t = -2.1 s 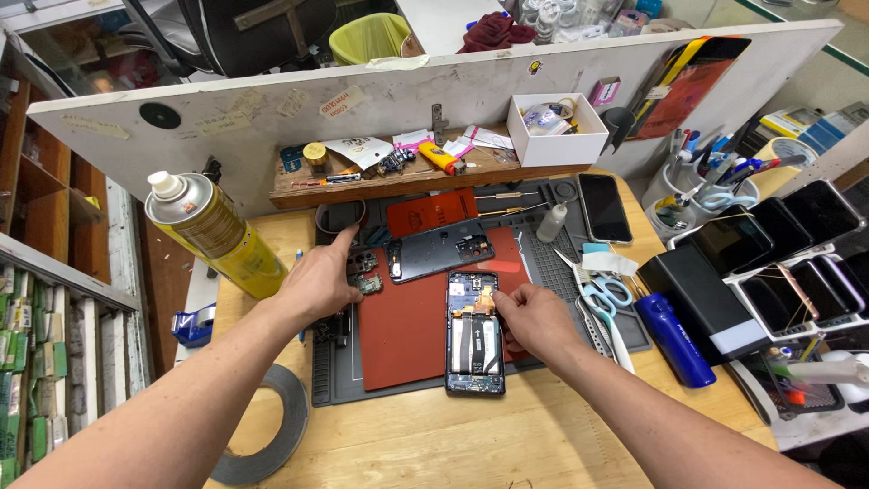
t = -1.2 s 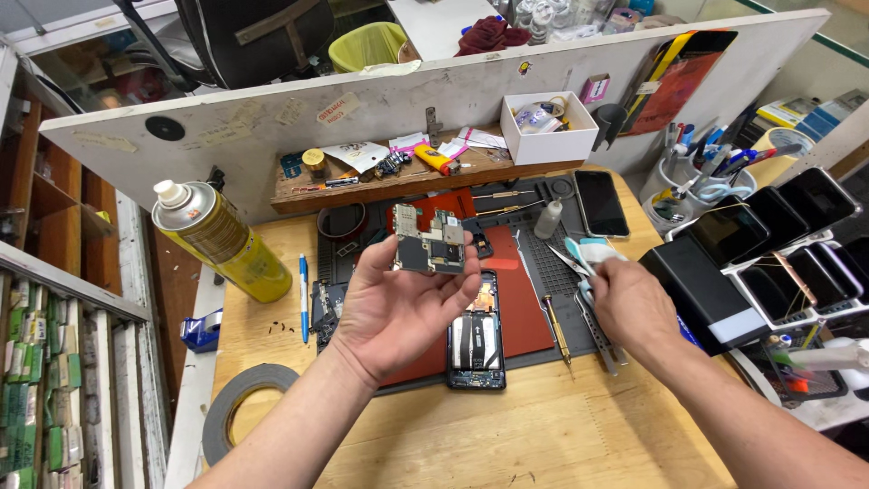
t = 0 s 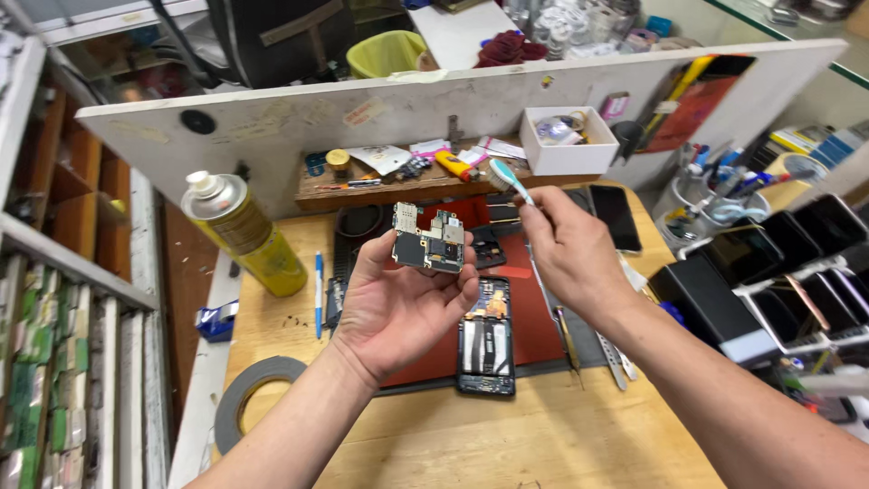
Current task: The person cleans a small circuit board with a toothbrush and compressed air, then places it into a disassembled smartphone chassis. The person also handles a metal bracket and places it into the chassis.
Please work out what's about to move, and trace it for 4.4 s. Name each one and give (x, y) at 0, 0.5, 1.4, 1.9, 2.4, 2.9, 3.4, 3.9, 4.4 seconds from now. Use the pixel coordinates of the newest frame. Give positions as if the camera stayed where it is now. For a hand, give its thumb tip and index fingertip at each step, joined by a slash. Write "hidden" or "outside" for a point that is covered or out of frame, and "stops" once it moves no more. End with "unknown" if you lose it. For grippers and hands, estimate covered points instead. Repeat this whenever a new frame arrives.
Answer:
small phone circuit board: (429, 240) (310, 263) (263, 273) (309, 255) (509, 251) (559, 261) (553, 253) (519, 247) (514, 248)
white and teal toothbrush: (535, 209) (292, 177) (226, 185) (329, 185) (628, 236) (721, 239) (699, 243) (628, 270) (610, 270)
left hand: (390, 232)/(457, 234) (265, 259)/(347, 256) (215, 268)/(310, 261) (265, 247)/(352, 244) (474, 233)/(548, 252) (527, 239)/(597, 263) (522, 229)/(589, 257) (488, 227)/(544, 259) (483, 227)/(544, 261)
right hand: (526, 211)/(524, 198) (294, 176)/(268, 143) (251, 184)/(218, 167) (381, 188)/(355, 143) (597, 246)/(573, 201) (651, 245)/(633, 202) (637, 252)/(622, 211) (592, 270)/(583, 233) (588, 263)/(581, 240)

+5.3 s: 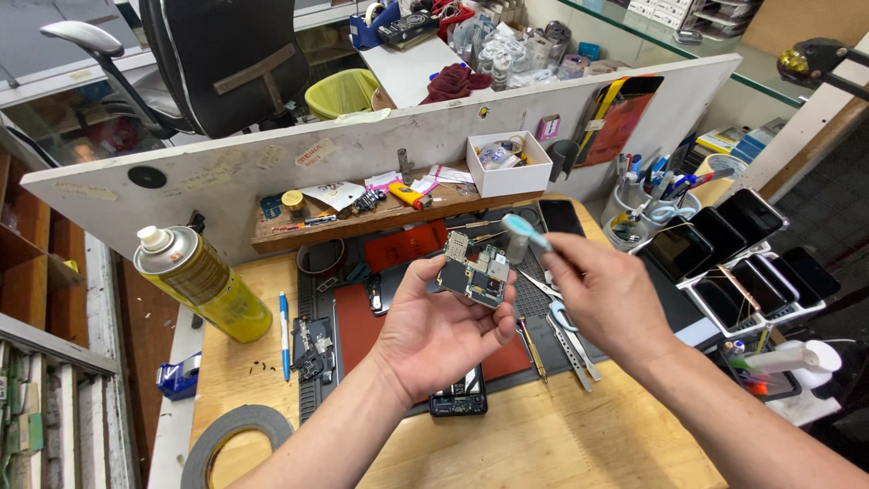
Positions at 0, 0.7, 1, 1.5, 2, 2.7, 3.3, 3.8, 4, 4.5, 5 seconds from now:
small phone circuit board: (474, 270) (482, 271) (483, 272) (482, 274) (480, 272) (485, 270) (480, 271) (487, 278) (487, 272) (500, 258) (505, 259)
white and teal toothbrush: (561, 258) (558, 274) (564, 266) (560, 281) (552, 278) (558, 287) (580, 278) (562, 243) (571, 250) (573, 270) (584, 273)
left hand: (439, 252)/(505, 275) (447, 256)/(512, 271) (449, 254)/(517, 272) (450, 255)/(512, 272) (449, 252)/(511, 273) (451, 251)/(509, 278) (448, 254)/(512, 273) (453, 261)/(511, 277) (462, 256)/(515, 275) (520, 288)/(470, 217) (488, 266)/(489, 266)
right hand: (542, 261)/(537, 241) (545, 274)/(538, 252) (547, 271)/(538, 247) (548, 275)/(541, 254) (547, 278)/(539, 255) (543, 291)/(537, 273) (558, 280)/(557, 263) (539, 252)/(529, 228) (550, 250)/(544, 230) (542, 265)/(533, 254) (552, 264)/(543, 256)

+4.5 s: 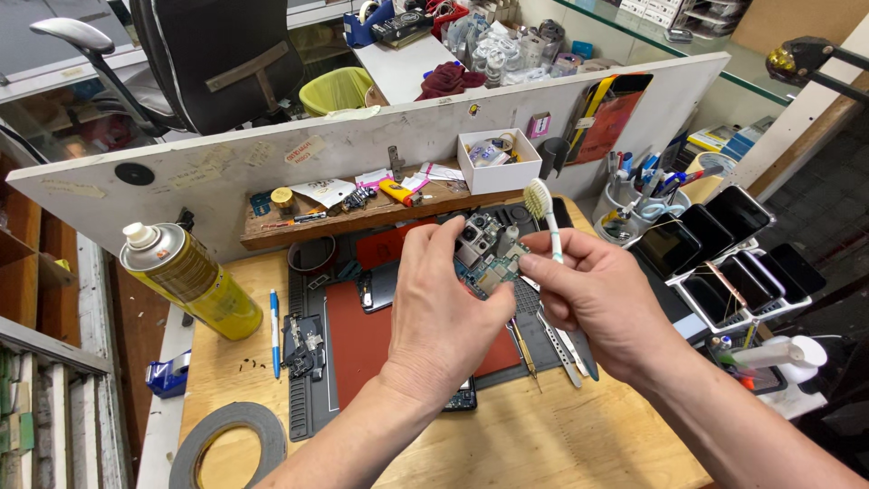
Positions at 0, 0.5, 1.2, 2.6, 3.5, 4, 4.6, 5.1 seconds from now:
small phone circuit board: (487, 253) (493, 254) (469, 274) (242, 317) (231, 324) (313, 296) (464, 282) (468, 286)
white and teal toothbrush: (559, 265) (570, 268) (542, 284) (201, 228) (201, 229) (418, 257) (537, 290) (546, 286)
left hand: (506, 282)/(457, 212) (475, 261)/(476, 261) (466, 286)/(470, 280) (233, 324)/(239, 314) (221, 332)/(234, 317) (305, 308)/(315, 296) (457, 292)/(463, 281) (463, 295)/(468, 286)
right hand: (529, 260)/(521, 249) (539, 259)/(531, 252) (513, 275)/(508, 273) (169, 234)/(127, 207) (172, 236)/(124, 209) (403, 261)/(388, 213) (521, 291)/(503, 251) (529, 289)/(514, 249)

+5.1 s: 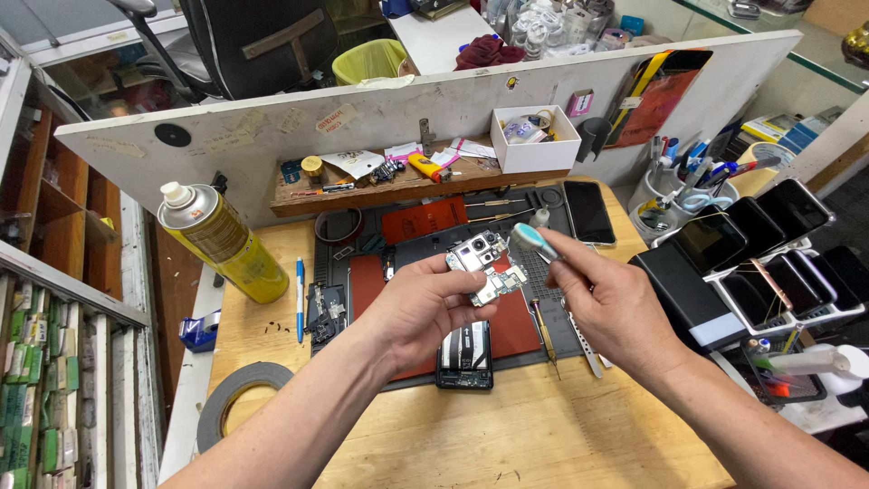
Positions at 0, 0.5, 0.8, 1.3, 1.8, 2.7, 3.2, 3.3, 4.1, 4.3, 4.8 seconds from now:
small phone circuit board: (486, 266) (494, 262) (506, 262) (502, 259) (513, 259) (507, 296) (484, 277) (485, 278) (534, 268) stops
white and teal toothbrush: (568, 272) (578, 265) (579, 277) (586, 272) (588, 259) (560, 259) (570, 259) (565, 264) (606, 263) (617, 269) (628, 277)
left hand: (481, 275)/(486, 266) (489, 272)/(494, 264) (498, 272)/(504, 263) (498, 269)/(501, 258) (496, 263)/(501, 269) (515, 288)/(520, 256) (476, 253)/(479, 256) (476, 253)/(479, 255) (521, 241)/(525, 241) stops
right hand: (549, 274)/(536, 231) (557, 270)/(545, 230) (566, 272)/(556, 231) (559, 267)/(547, 249) (550, 253)/(548, 228) (522, 269)/(513, 261) (547, 255)/(531, 249) (545, 264)/(528, 235) (583, 263)/(570, 225) (594, 267)/(582, 231) (603, 276)/(592, 237)

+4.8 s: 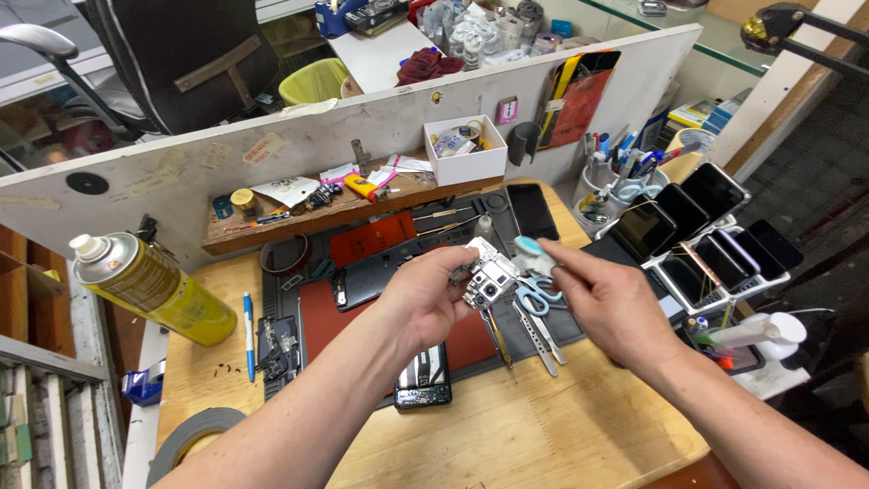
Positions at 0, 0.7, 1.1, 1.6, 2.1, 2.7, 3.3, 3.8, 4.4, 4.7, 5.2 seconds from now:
small phone circuit board: (489, 274) (477, 280) (472, 281) (458, 274) (458, 272) (466, 272) (449, 272) (458, 265) stops
white and teal toothbrush: (574, 277) (566, 284) (552, 287) (542, 289) (557, 289) (535, 286) (535, 280) (521, 281) (546, 283) (555, 286) (543, 273)
left hand: (472, 249)/(478, 251) (468, 257)/(468, 256) (459, 254)/(462, 252) (446, 250)/(450, 249) (446, 247)/(448, 245) (453, 247)/(455, 246) (435, 249)/(440, 249) (443, 242)/(447, 240) (446, 245)/(450, 244) stops
right hand: (550, 278)/(538, 241) (552, 286)/(535, 249) (538, 289)/(522, 253) (519, 291)/(504, 256) (535, 289)/(519, 252) (520, 285)/(506, 249) (518, 278)/(505, 246) (508, 277)/(494, 244) (527, 277)/(511, 245) (529, 281)/(513, 249) (522, 275)/(506, 242)

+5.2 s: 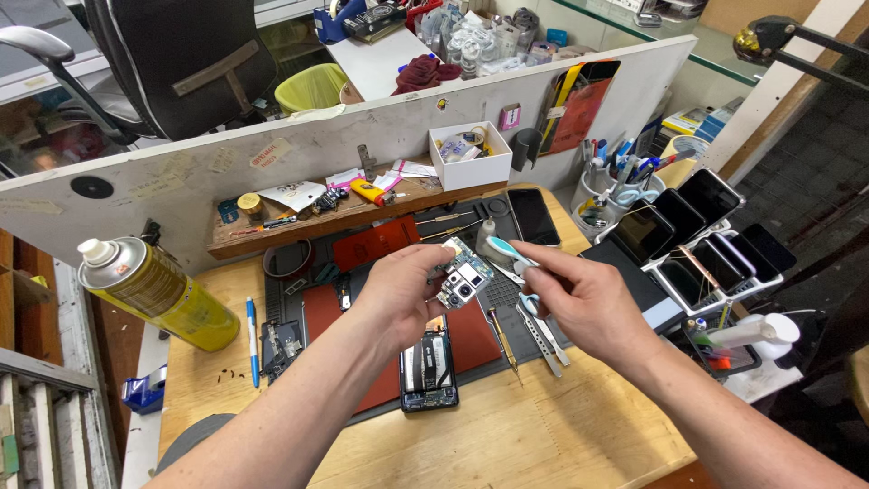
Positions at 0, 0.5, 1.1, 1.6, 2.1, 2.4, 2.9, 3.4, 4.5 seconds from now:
small phone circuit board: (463, 274) (467, 277) (465, 280) (472, 284) (466, 284) (475, 296) (472, 291) (379, 321) (421, 318)
white and teal toothbrush: (549, 277) (536, 282) (559, 287) (539, 285) (549, 292) (544, 272) (542, 290) (537, 361) (526, 374)
crumpled white tissue: hidden hidden hidden hidden (543, 267) (543, 267) (543, 267) (543, 267) (421, 276)
left hand: (448, 252)/(453, 253) (454, 252)/(456, 252) (452, 256)/(457, 255) (459, 259)/(461, 257) (455, 258)/(456, 258) (467, 272)/(469, 273) (461, 266)/(461, 267) (364, 300)/(368, 299) (405, 290)/(408, 290)
right hand: (528, 279)/(512, 246) (519, 283)/(503, 251) (539, 287)/(524, 254) (523, 290)/(511, 258) (526, 297)/(513, 265) (532, 276)/(515, 240) (525, 295)/(512, 266) (526, 334)/(526, 312) (427, 262)/(426, 267)

